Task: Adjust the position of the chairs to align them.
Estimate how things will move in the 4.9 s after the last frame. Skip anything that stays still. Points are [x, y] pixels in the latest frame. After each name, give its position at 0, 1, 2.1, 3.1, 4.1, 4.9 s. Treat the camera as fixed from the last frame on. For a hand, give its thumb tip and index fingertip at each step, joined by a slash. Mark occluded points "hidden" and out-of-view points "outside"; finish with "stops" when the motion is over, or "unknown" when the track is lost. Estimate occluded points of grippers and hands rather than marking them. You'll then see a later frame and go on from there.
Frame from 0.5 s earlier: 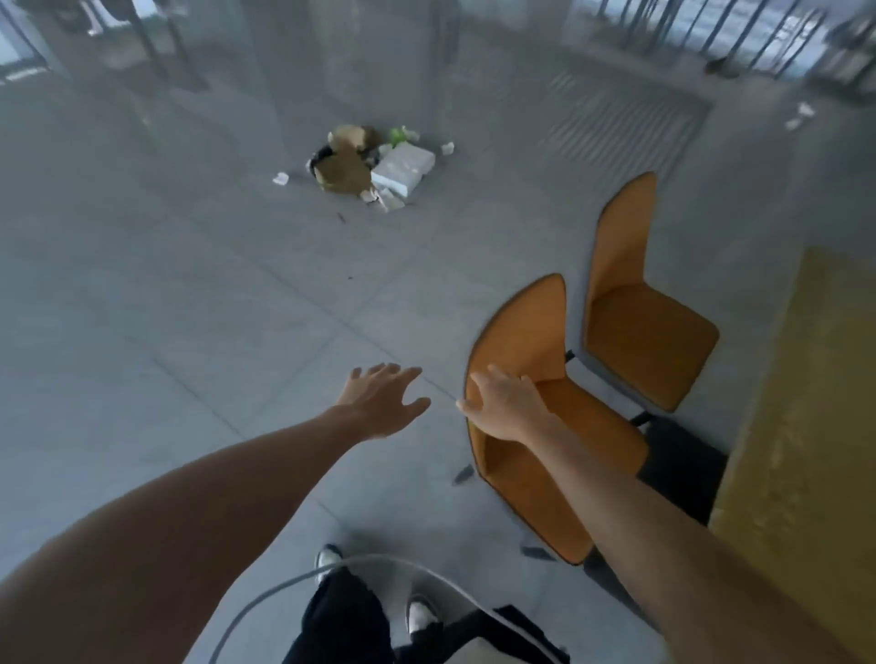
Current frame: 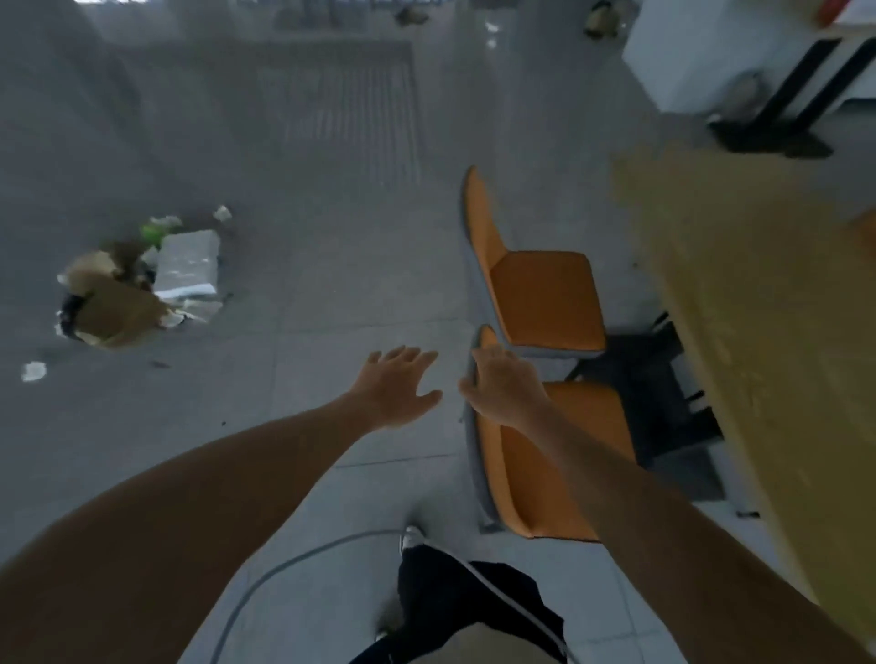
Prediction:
orange padded chair: [545, 459] [545, 446] [546, 399] [565, 406] [570, 398] [578, 395]
orange padded chair: [531, 288] [531, 288] [524, 278] [537, 281] [542, 277] [546, 275]
left hand: [442, 388]/[433, 346] [475, 352]/[492, 369] [468, 223]/[485, 240] [486, 240]/[505, 249] [531, 249]/[500, 247] [529, 250]/[507, 240]
right hand: [461, 376]/[479, 356] [465, 388]/[491, 388] [481, 315]/[497, 310] [501, 329]/[508, 329] [537, 304]/[512, 309] [542, 299]/[525, 305]

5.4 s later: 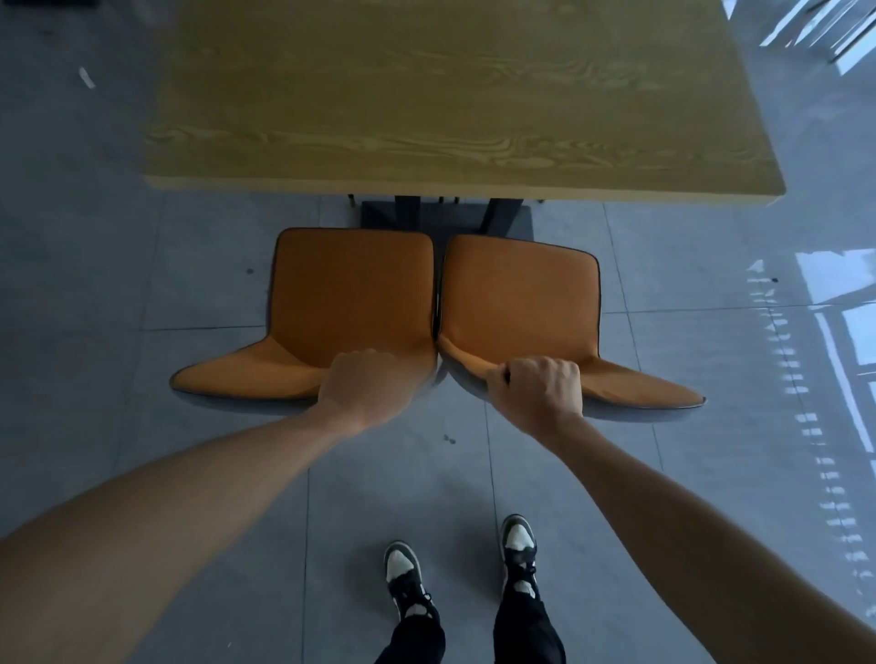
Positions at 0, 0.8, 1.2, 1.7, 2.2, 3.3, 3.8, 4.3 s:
orange padded chair: [528, 322] [524, 322] [532, 304] [536, 306] [539, 309] [549, 315] [552, 315] [557, 312]
orange padded chair: [337, 318] [336, 309] [345, 306] [354, 314] stops
left hand: [405, 364]/[380, 399] [405, 377]/[399, 360] [415, 377]/[408, 360] [435, 376]/[424, 360] [437, 378]/[427, 354] [401, 383]/[418, 358] [412, 396]/[426, 361] [419, 402]/[421, 354]
right hand: [504, 371]/[523, 401] [537, 401]/[526, 385] [571, 376]/[554, 365] [567, 377]/[553, 365] [525, 363]/[542, 362] [553, 377]/[564, 373] [533, 370]/[563, 377] [522, 387]/[553, 367]

